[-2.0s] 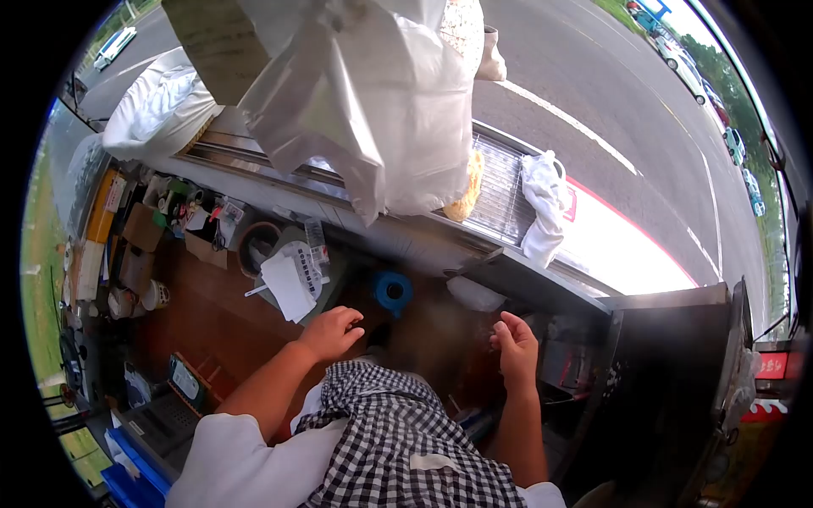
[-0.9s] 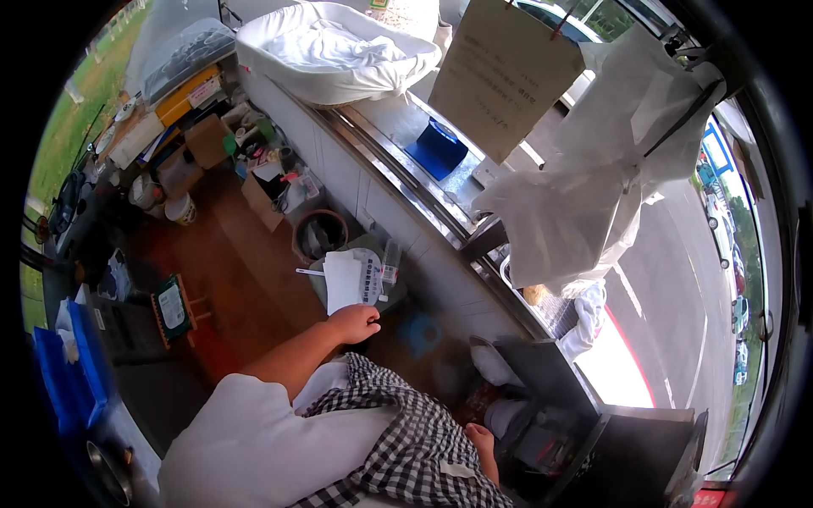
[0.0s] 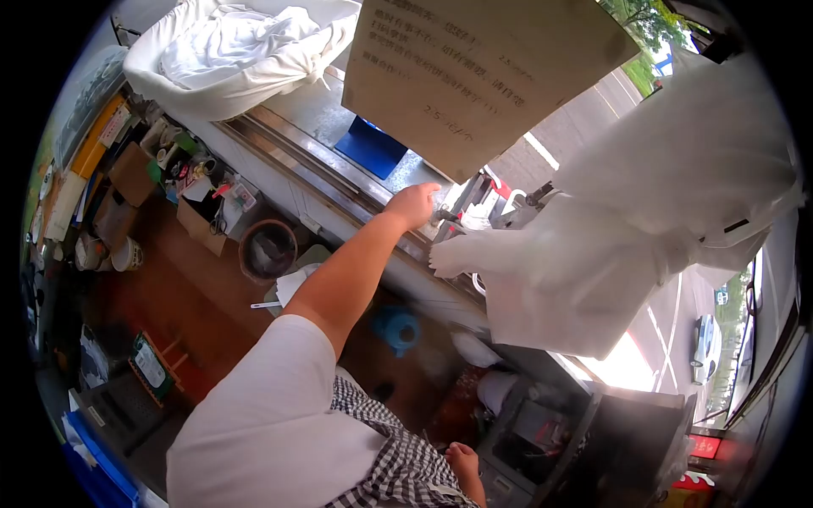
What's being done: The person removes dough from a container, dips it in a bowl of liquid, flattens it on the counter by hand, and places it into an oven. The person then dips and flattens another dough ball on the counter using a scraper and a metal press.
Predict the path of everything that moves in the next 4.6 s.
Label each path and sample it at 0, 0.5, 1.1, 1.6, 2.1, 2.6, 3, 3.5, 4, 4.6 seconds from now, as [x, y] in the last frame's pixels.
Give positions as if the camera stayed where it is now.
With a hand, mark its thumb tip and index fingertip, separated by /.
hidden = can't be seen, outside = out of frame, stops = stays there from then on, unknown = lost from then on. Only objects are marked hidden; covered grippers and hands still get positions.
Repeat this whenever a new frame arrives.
left hand: [431, 198]/[435, 190] [449, 199]/[452, 175] [404, 228]/[397, 216] [315, 361]/[309, 357] [298, 378]/[296, 390] [333, 384]/[328, 391] [334, 388]/[326, 399] [308, 361]/[301, 364] [318, 358]/[319, 358] [379, 388]/[377, 386]
right hand: [451, 443]/[449, 444] [449, 455]/[446, 456] [449, 439]/[446, 438] [454, 425]/[449, 426] [469, 427]/[463, 426] [471, 433]/[465, 433] [464, 439]/[459, 438] [445, 445]/[441, 445] [392, 473]/[387, 475] [413, 489]/[406, 490]

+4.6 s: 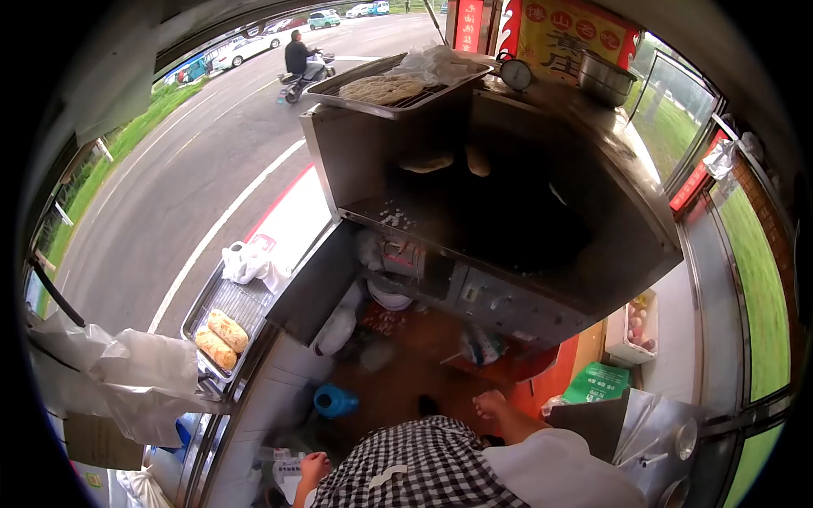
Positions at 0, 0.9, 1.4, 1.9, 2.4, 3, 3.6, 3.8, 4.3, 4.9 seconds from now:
left hand: [325, 453]/[325, 454] [322, 428]/[322, 430] [352, 422]/[348, 422] [432, 446]/[429, 446] [512, 484]/[509, 485] outside outside outside unknown
right hand: [470, 401]/[473, 407] [486, 422]/[484, 430] [492, 507]/outside outside outside outside unknown

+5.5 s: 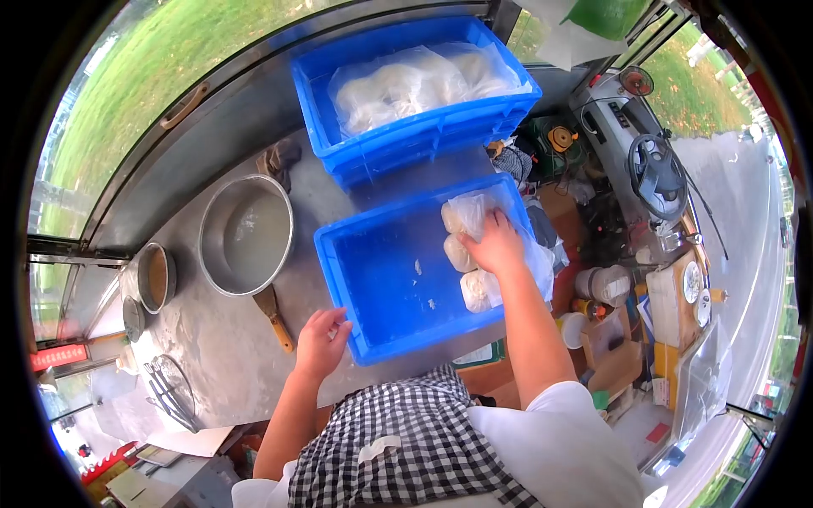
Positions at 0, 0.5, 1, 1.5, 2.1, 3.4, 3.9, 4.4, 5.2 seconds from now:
blue crate with three dough balls: [424, 268] [424, 268] [424, 268] [424, 268] [424, 268] [424, 268] [425, 272] [413, 271] [358, 221]
blue crate full of dough balls: [417, 93] [417, 93] [417, 93] [417, 93] [417, 93] [417, 93] [413, 80] [456, 101] [623, 222]
crumpled white plastic sheet: [506, 241] [477, 236] stops
left hand: [347, 324]/[343, 311] [343, 322]/[329, 312] [349, 322]/[336, 313] [349, 321]/[340, 314] [348, 320]/[340, 313] [354, 319]/[343, 321] [359, 319]/[352, 315] [337, 327]/[336, 314] [258, 328]/[257, 303]
right hand: [462, 236]/[492, 208] [517, 212]/[532, 196] [392, 107]/[403, 87] [340, 120]/[366, 117] [374, 80]/[394, 72] [475, 112]/[469, 119] [453, 88]/[456, 102] [552, 129]/[558, 145] [663, 298]/[658, 281]

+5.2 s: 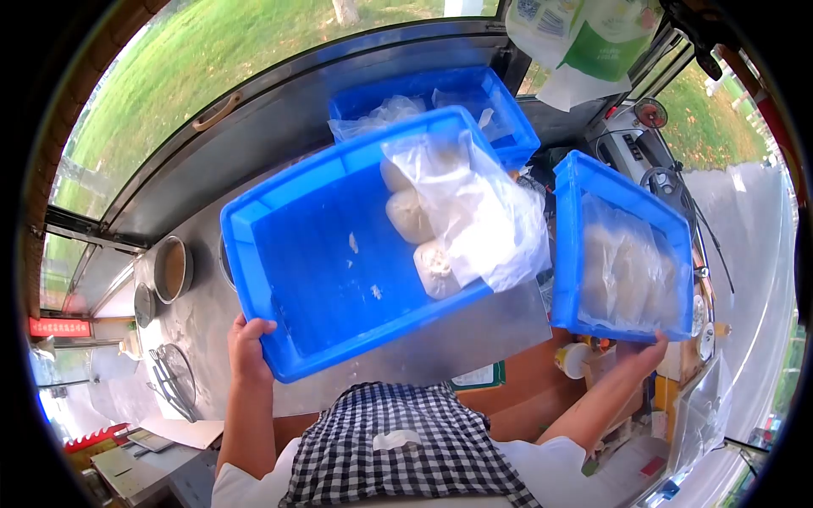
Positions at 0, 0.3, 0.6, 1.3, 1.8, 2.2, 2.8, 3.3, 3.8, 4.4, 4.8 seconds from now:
blue crate with three dough balls: [371, 239] [390, 143] [407, 125] [429, 115] [432, 111] [428, 112] stops
blue crate full of dough balls: [622, 254] [590, 273] [527, 293] [451, 285] stops
crumpled white plastic sheet: [476, 210] [476, 210] [476, 210] [476, 210] [476, 210] [498, 90] [481, 96] [479, 102] stops
left hand: [270, 326]/[271, 304] [289, 206]/[288, 195] [320, 159]/[316, 154] [341, 134]/[338, 138] [344, 125]/[334, 135] [343, 126]/[335, 138] [343, 125]/[335, 139] [343, 117]/[333, 136] [365, 287]/[358, 274] [406, 328]/[398, 294] [413, 323]/[407, 287]
right hand: [658, 329]/[655, 312] [625, 339]/[624, 326] [581, 339]/[578, 327] [485, 335]/[489, 330] [555, 246]/[560, 249] [502, 108]/[525, 102] [434, 101]/[443, 89] [450, 108]/[456, 95] [533, 280]/[546, 265] [454, 308]/[459, 292] [446, 314]/[449, 301]

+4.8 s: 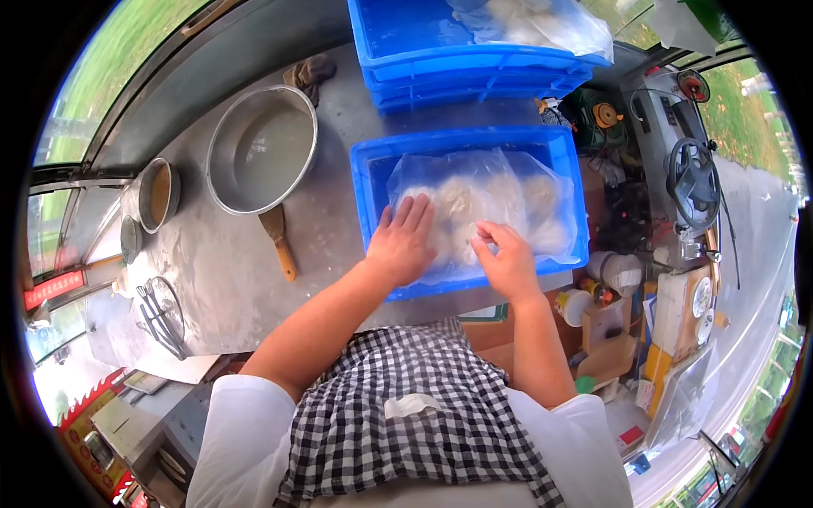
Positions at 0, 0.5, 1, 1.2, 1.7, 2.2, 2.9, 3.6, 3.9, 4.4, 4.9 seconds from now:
translucent plastic sheet: [480, 210] [485, 211] [512, 215] [520, 212] [540, 217] [545, 209] [535, 208] stops
wooden-handled metal scraper: [280, 243] [280, 243] [280, 243] [280, 243] [277, 240] [272, 261] [231, 248] [261, 169] [262, 171] [429, 209] [464, 249]
left hand: [432, 248]/[428, 206] [411, 190]/[405, 178] [497, 166]/[505, 157] [460, 179]/[457, 152] [295, 259]/[273, 247] [272, 286]/[273, 278] [255, 295]/[275, 288] [255, 320]/[260, 313] [262, 307]/[265, 299] [307, 261]/[306, 249] [319, 188]/[313, 177]
right hand: [475, 242]/[479, 227] [476, 235]/[480, 222] [465, 238]/[473, 234] [538, 222]/[541, 225] [557, 210]/[582, 194] [524, 213]/[538, 198] [236, 281]/[242, 282] [262, 178]/[261, 160] [273, 185]/[273, 165] [454, 236]/[458, 213] [492, 262]/[494, 247]

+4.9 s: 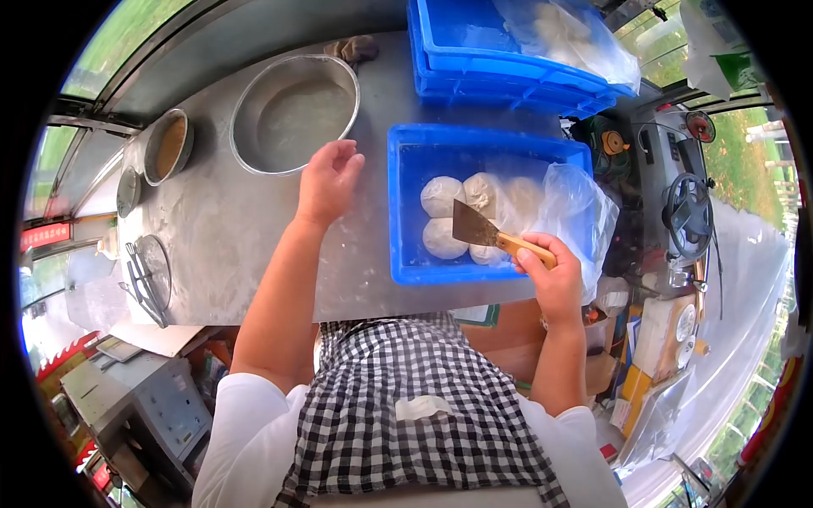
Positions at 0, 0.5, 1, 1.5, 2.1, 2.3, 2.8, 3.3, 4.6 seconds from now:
wooden-handled metal scraper: [495, 236] [433, 242] [465, 228] [454, 206] [425, 210] [423, 212] [425, 217] [420, 217] [496, 234]
left hand: [359, 157]/[352, 146] [295, 134]/[284, 123] [329, 109]/[323, 106] [460, 273]/[458, 227] [462, 279]/[458, 229] [460, 279]/[459, 230] [457, 274]/[454, 235] [457, 271]/[453, 237] [454, 276]/[463, 240]
right hand: [522, 251]/[523, 238] [466, 259]/[470, 245] [494, 252]/[501, 240] [483, 229]/[482, 210] [463, 222]/[458, 209] [461, 223]/[457, 210] [466, 229]/[461, 215] [456, 229]/[453, 217] [512, 243]/[521, 239]

